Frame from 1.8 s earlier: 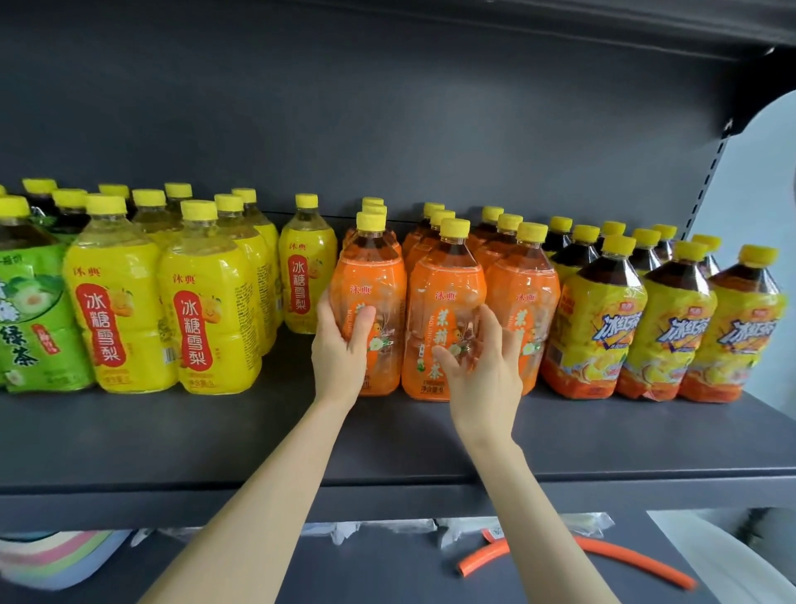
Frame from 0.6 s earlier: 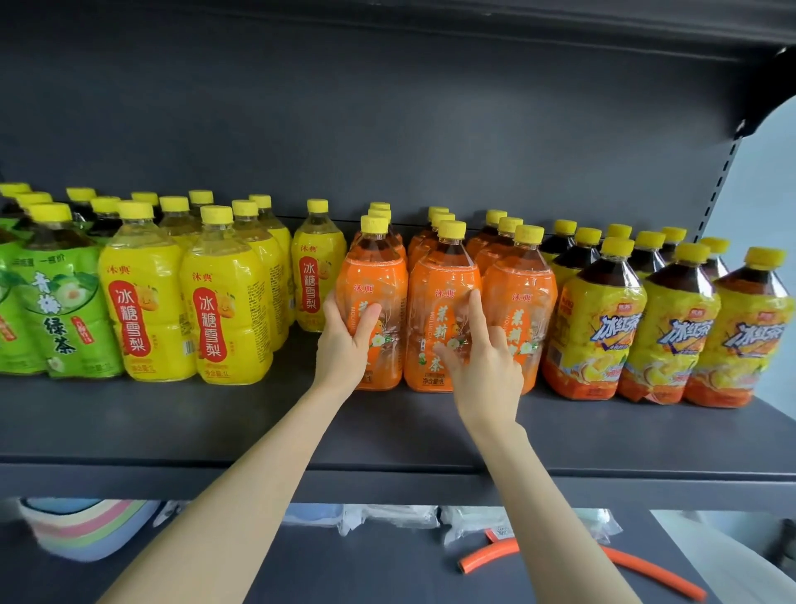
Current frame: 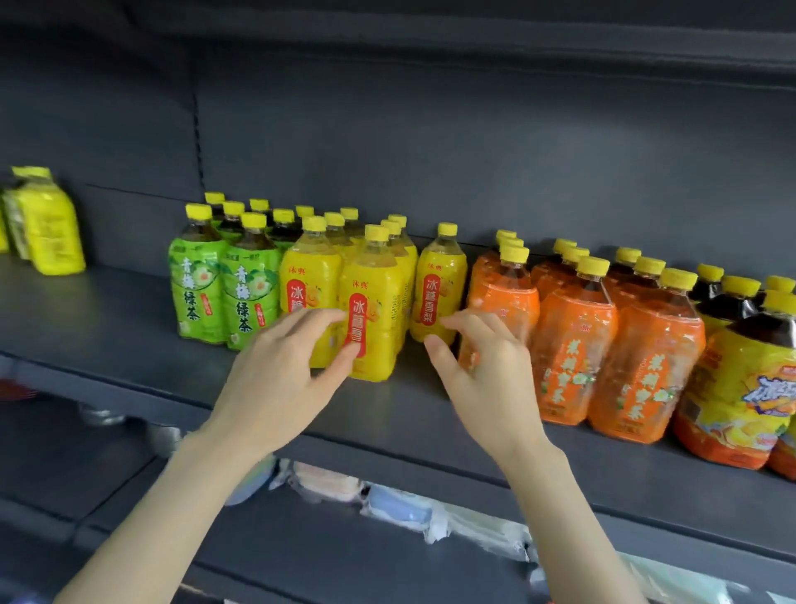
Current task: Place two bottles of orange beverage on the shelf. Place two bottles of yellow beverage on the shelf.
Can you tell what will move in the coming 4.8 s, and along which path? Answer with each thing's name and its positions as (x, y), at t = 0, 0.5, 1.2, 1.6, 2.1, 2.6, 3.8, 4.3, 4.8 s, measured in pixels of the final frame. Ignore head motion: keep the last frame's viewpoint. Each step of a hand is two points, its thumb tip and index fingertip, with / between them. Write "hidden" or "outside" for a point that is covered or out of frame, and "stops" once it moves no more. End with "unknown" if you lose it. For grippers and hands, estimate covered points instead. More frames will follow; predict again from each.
yellow pear drink bottle: (51, 225) (51, 225) (51, 225) (51, 225) (47, 221) outside outside outside outside
yellow pear drink bottle: hidden outside outside outside outside outside outside outside (1, 335)
left hand: (364, 343)/(350, 313) outside outside outside outside outside outside outside outside/(5, 301)
right hand: (431, 335)/(436, 320) outside outside outside (16, 225)/(63, 217) outside/(20, 213) outside outside outside

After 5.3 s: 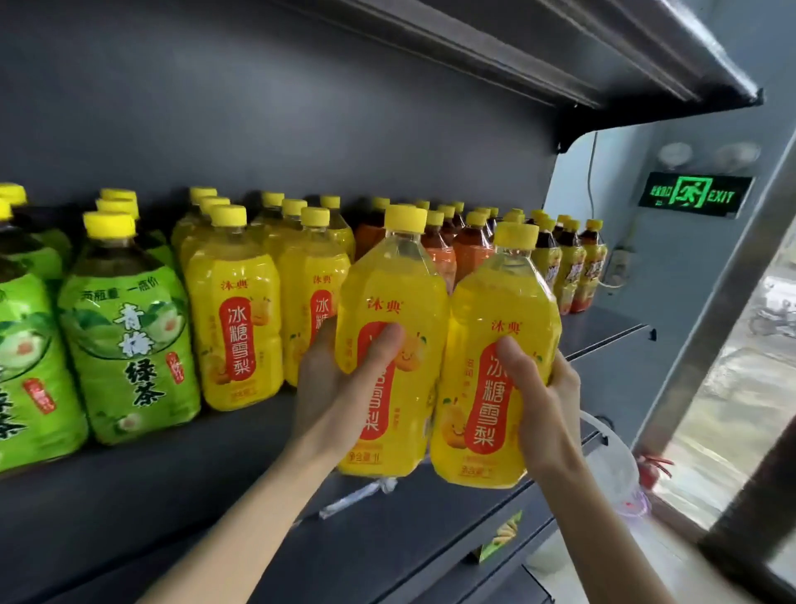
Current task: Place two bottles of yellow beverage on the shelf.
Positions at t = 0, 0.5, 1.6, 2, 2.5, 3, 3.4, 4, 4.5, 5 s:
yellow pear drink bottle: (495, 361) (471, 302) (406, 293) (392, 284) (422, 242) stops
yellow pear drink bottle: (389, 349) (384, 325) (353, 329) (356, 327) (362, 326) (402, 313) (396, 300) (383, 293) stops
left hand: (394, 333)/(380, 299) (412, 309)/(357, 292) (374, 314)/(331, 299) (379, 315)/(330, 299) (369, 311)/(324, 293) (383, 303)/(369, 292) (351, 303)/(316, 248) (340, 306)/(312, 250) stops
right hand: (504, 350)/(490, 331) (459, 296)/(437, 282) (386, 319)/(415, 269) (376, 306)/(400, 263) (399, 300)/(381, 288) (411, 342)/(410, 286) (401, 323)/(409, 277) (383, 321)/(410, 261) (375, 331)/(398, 258) (375, 335)/(396, 260)

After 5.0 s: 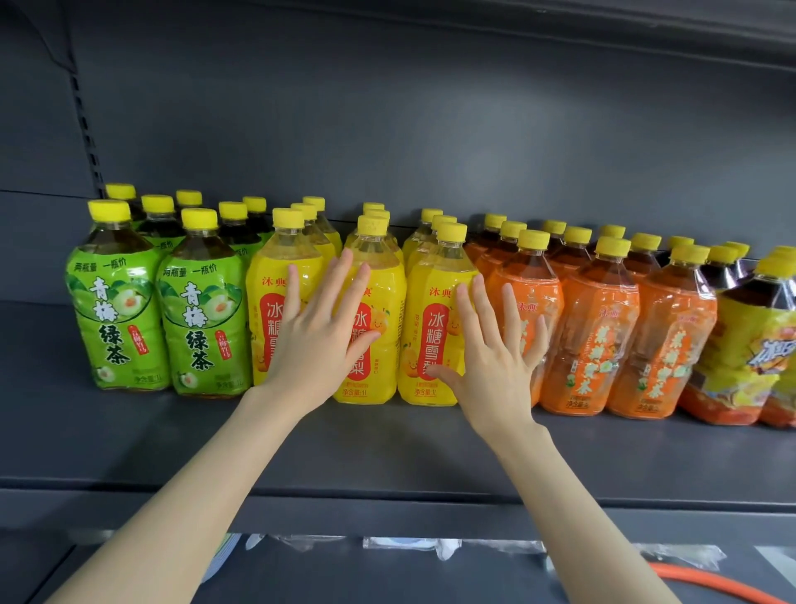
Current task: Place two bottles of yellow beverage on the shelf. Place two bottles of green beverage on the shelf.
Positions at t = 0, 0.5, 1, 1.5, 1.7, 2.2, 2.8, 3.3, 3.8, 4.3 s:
left hand: (378, 330)/(359, 266) (369, 310)/(361, 274) outside outside outside outside outside outside outside outside
right hand: (427, 368)/(465, 285) (425, 300)/(431, 278) (18, 288)/(48, 278) outside outside outside outside outside outside outside

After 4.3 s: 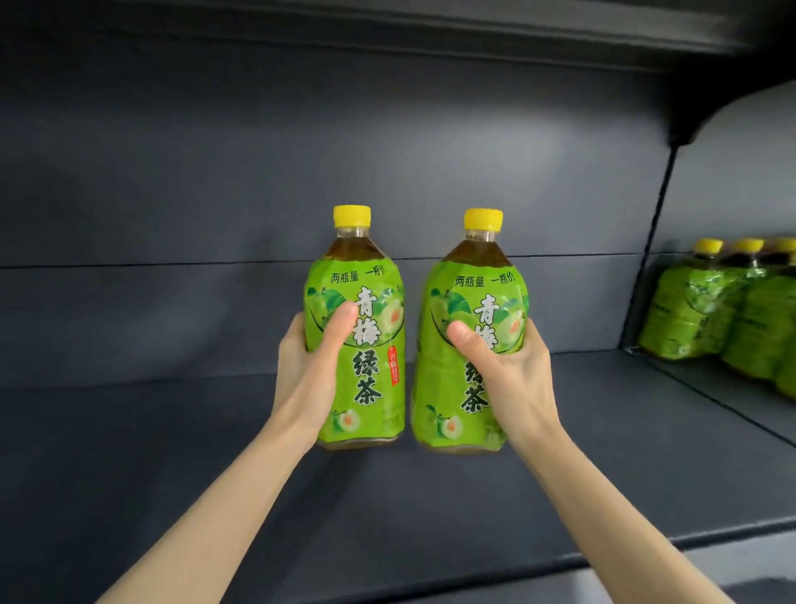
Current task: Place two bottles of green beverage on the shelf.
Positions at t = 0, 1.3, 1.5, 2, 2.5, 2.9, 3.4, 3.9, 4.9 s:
green plum tea bottle: (354, 334) outside outside outside (783, 334) (756, 323) (740, 319) outside outside
green plum tea bottle: (470, 339) outside outside outside outside outside outside outside outside
left hand: (362, 301)/(351, 301) outside outside outside outside/(755, 318) (774, 314)/(725, 305) (754, 312)/(709, 304) outside/(794, 322) outside
right hand: (446, 329)/(467, 314) outside outside outside outside outside outside outside outside

